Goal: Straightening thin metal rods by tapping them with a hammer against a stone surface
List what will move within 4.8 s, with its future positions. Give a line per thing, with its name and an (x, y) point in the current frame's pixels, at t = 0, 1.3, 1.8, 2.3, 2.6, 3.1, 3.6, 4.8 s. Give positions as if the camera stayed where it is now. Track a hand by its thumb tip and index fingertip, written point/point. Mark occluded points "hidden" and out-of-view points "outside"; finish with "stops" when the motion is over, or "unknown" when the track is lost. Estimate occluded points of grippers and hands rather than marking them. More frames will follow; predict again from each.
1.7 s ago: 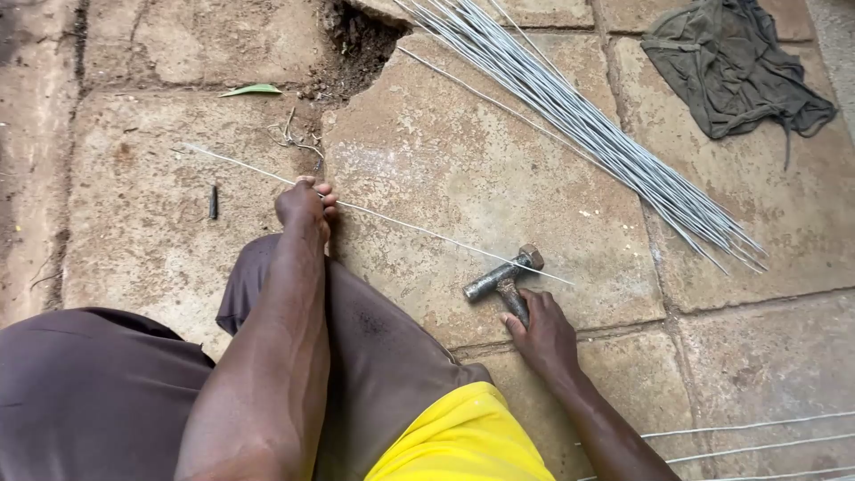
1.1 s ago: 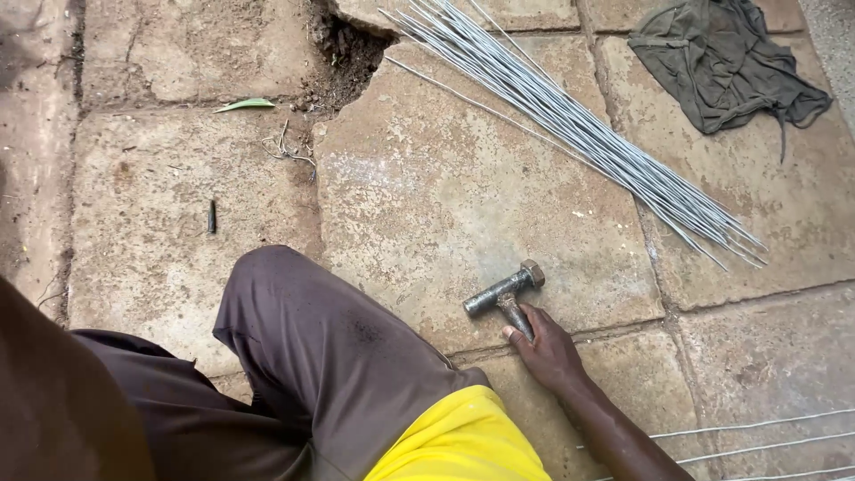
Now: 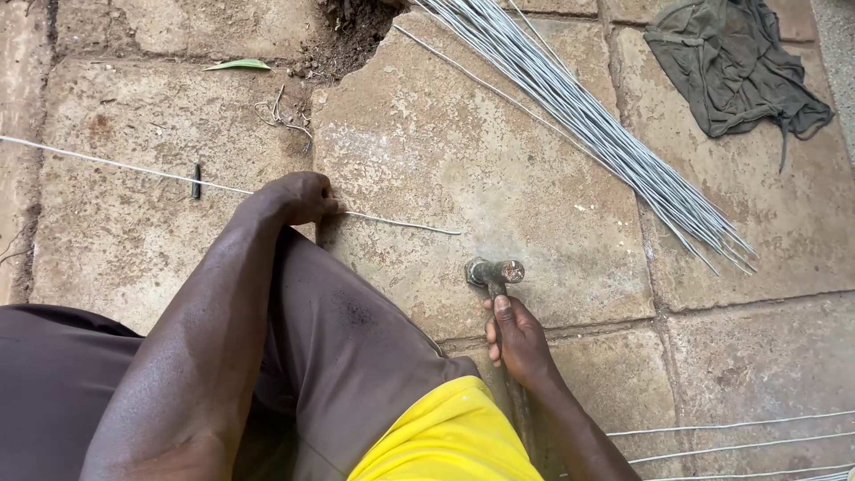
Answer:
metal hammer with bolt head: (502, 306) (492, 248) (482, 243) (503, 243) (497, 248) (483, 250) (462, 242) (496, 256)
thin metal rod: (224, 188) (221, 208) (217, 205) (225, 200) (227, 197) (226, 196) (226, 195) (259, 196)
left hand: (336, 212)/(325, 212) (312, 214)/(302, 221) (313, 214)/(304, 221) (313, 207)/(306, 216) (315, 207)/(309, 216) (316, 207)/(308, 217) (314, 208)/(308, 218) (349, 217)/(345, 219)
right hand: (503, 299)/(486, 309) (497, 239)/(482, 254) (484, 233)/(473, 251) (509, 232)/(492, 250) (501, 240)/(488, 255) (486, 244)/(476, 253) (466, 233)/(455, 248) (501, 249)/(486, 261)

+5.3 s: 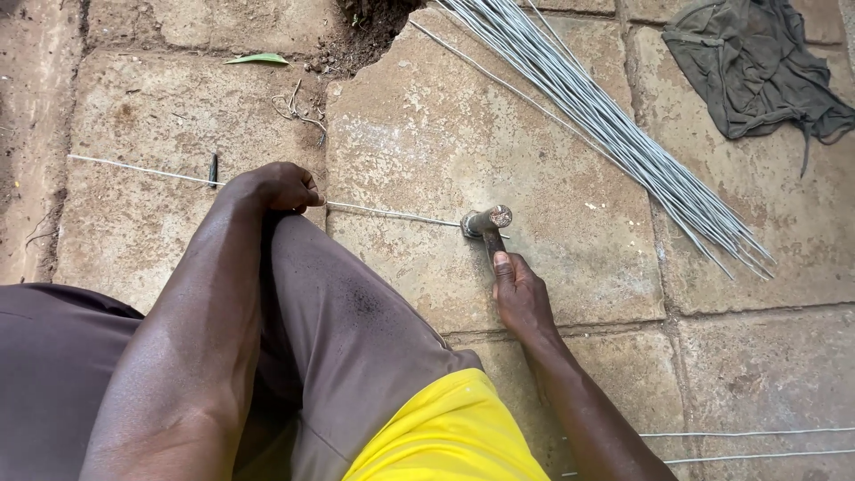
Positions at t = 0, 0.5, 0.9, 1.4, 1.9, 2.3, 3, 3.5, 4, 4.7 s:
metal hammer with bolt head: (500, 261) (488, 250) (475, 253) (457, 244) (460, 236) (479, 244) (466, 232) (461, 224) (514, 257) (510, 258)
right hand: (501, 256)/(489, 271) (493, 246)/(478, 261) (479, 249)/(467, 262) (457, 239)/(446, 251) (463, 228)/(448, 239) (484, 239)/(468, 248) (470, 226)/(457, 235) (462, 218)/(451, 229) (519, 253)/(507, 263) (516, 254)/(499, 261)

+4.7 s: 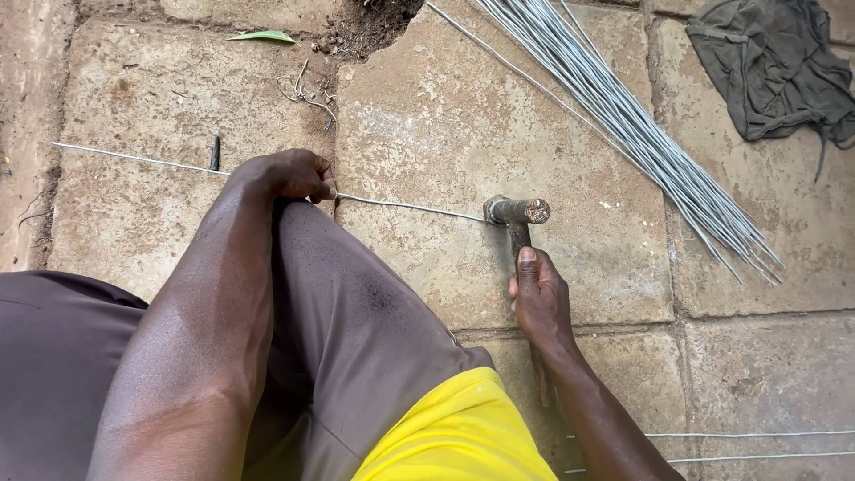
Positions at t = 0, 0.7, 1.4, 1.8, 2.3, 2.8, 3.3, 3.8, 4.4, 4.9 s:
metal hammer with bolt head: (524, 257) (547, 261) (529, 253) (549, 265) (550, 274) (549, 280) (529, 271) (511, 267) (493, 254) (507, 260)
right hand: (531, 253)/(512, 260) (554, 256)/(538, 258) (536, 247)/(518, 258) (557, 260)/(539, 268) (559, 269)/(539, 276) (558, 277)/(538, 279) (534, 265)/(517, 272) (517, 265)/(499, 270) (499, 249)/(481, 252) (511, 259)/(495, 258)

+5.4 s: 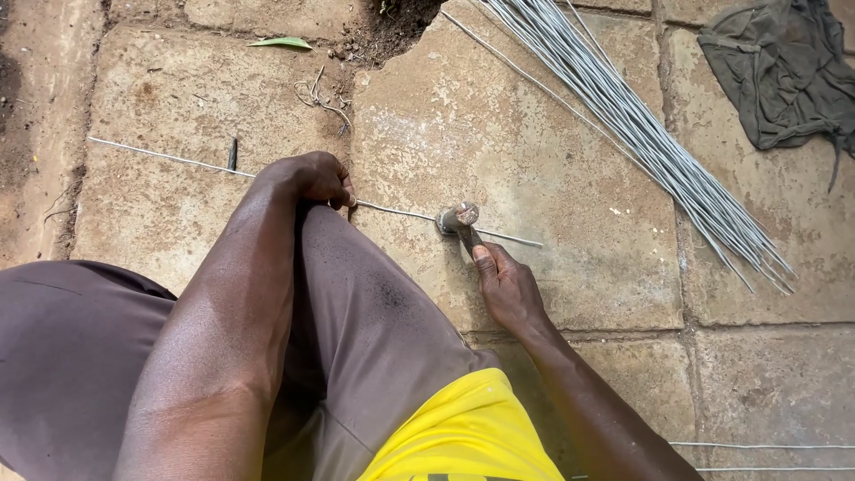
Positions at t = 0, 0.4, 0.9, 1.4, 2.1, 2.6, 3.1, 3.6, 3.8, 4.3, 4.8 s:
metal hammer with bolt head: (478, 254) (502, 248) (502, 248) (495, 254) (497, 256) (478, 258) (493, 275) (522, 277) (534, 278) (559, 297) (570, 309)
right hand: (481, 253)/(472, 251) (507, 245)/(492, 241) (508, 245)/(492, 245) (502, 252)/(485, 255) (506, 253)/(486, 261) (483, 257)/(468, 258) (498, 275)/(485, 270) (528, 276)/(513, 274) (542, 277)/(526, 271) (567, 295)/(547, 294) (580, 309)/(557, 307)

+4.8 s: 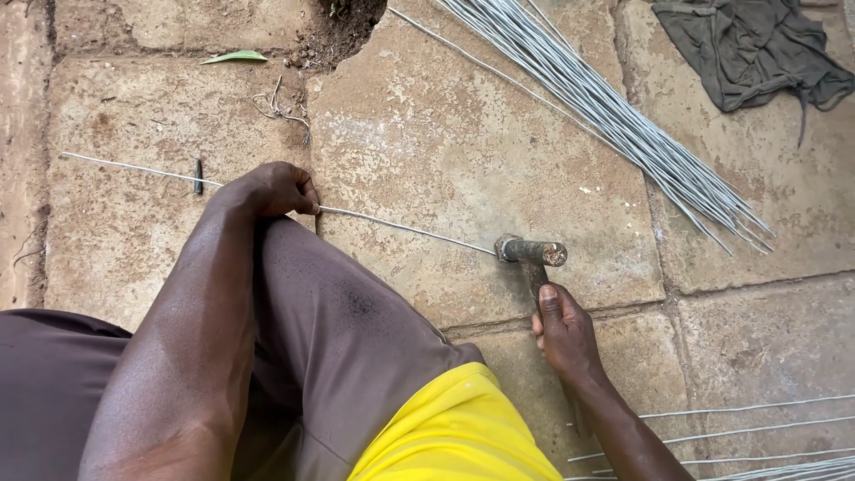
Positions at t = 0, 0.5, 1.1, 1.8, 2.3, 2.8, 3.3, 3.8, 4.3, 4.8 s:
metal hammer with bolt head: (544, 293) (564, 330) (565, 327) (551, 313) (534, 259) (527, 264) (527, 258) (529, 259) (535, 259) (504, 266)
thin metal rod: (285, 199) (370, 198) (393, 204) (391, 213) (390, 217) (395, 220) (395, 216) (397, 214) (399, 213) (422, 226)
left hand: (311, 215)/(311, 210) (398, 204)/(396, 210) (293, 179)/(277, 180) (304, 201)/(296, 214) (296, 205)/(297, 215) (296, 206)/(295, 216) (297, 203)/(296, 217) (298, 201)/(297, 215) (298, 200)/(299, 213) (320, 209)/(311, 213)
right hand: (552, 291)/(532, 292) (568, 333)/(549, 335) (568, 331)/(554, 334) (554, 312)/(542, 312) (541, 256)/(521, 266) (531, 260)/(517, 268) (534, 254)/(516, 271) (536, 255)/(519, 262) (543, 256)/(525, 265) (511, 263)/(493, 277)

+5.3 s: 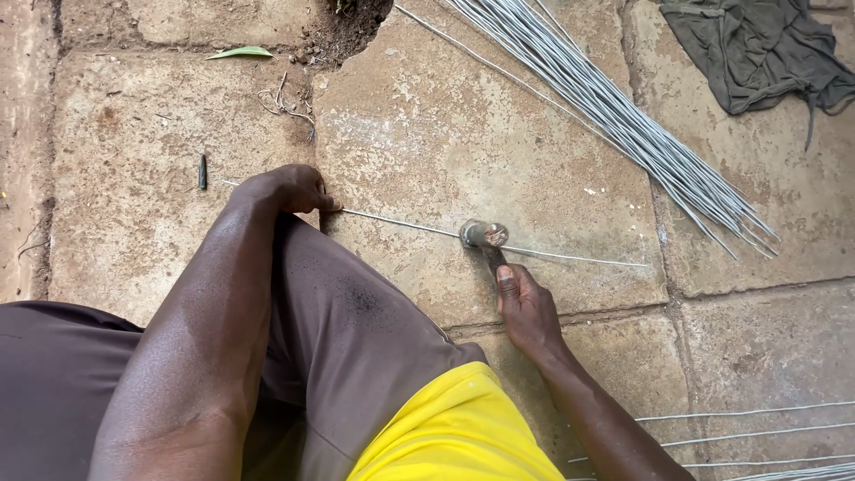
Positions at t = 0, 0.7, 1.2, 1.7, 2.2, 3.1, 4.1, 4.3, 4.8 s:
metal hammer with bolt head: (502, 274) (503, 302) (513, 321) (519, 318) (521, 276) (521, 266) (526, 271) (545, 265) (541, 272)
thin metal rod: (436, 230) (437, 228) (416, 217) (413, 219) stops
left hand: (333, 208)/(318, 213) (327, 205)/(317, 206) (305, 208)/(306, 207) stops
right hand: (507, 270)/(495, 277) (506, 301)/(492, 301) (516, 323)/(503, 316) (522, 321)/(507, 326) (525, 275)/(510, 279) (527, 262)/(510, 266) (535, 269)/(515, 284) (557, 264)/(533, 278) (548, 270)/(530, 277)

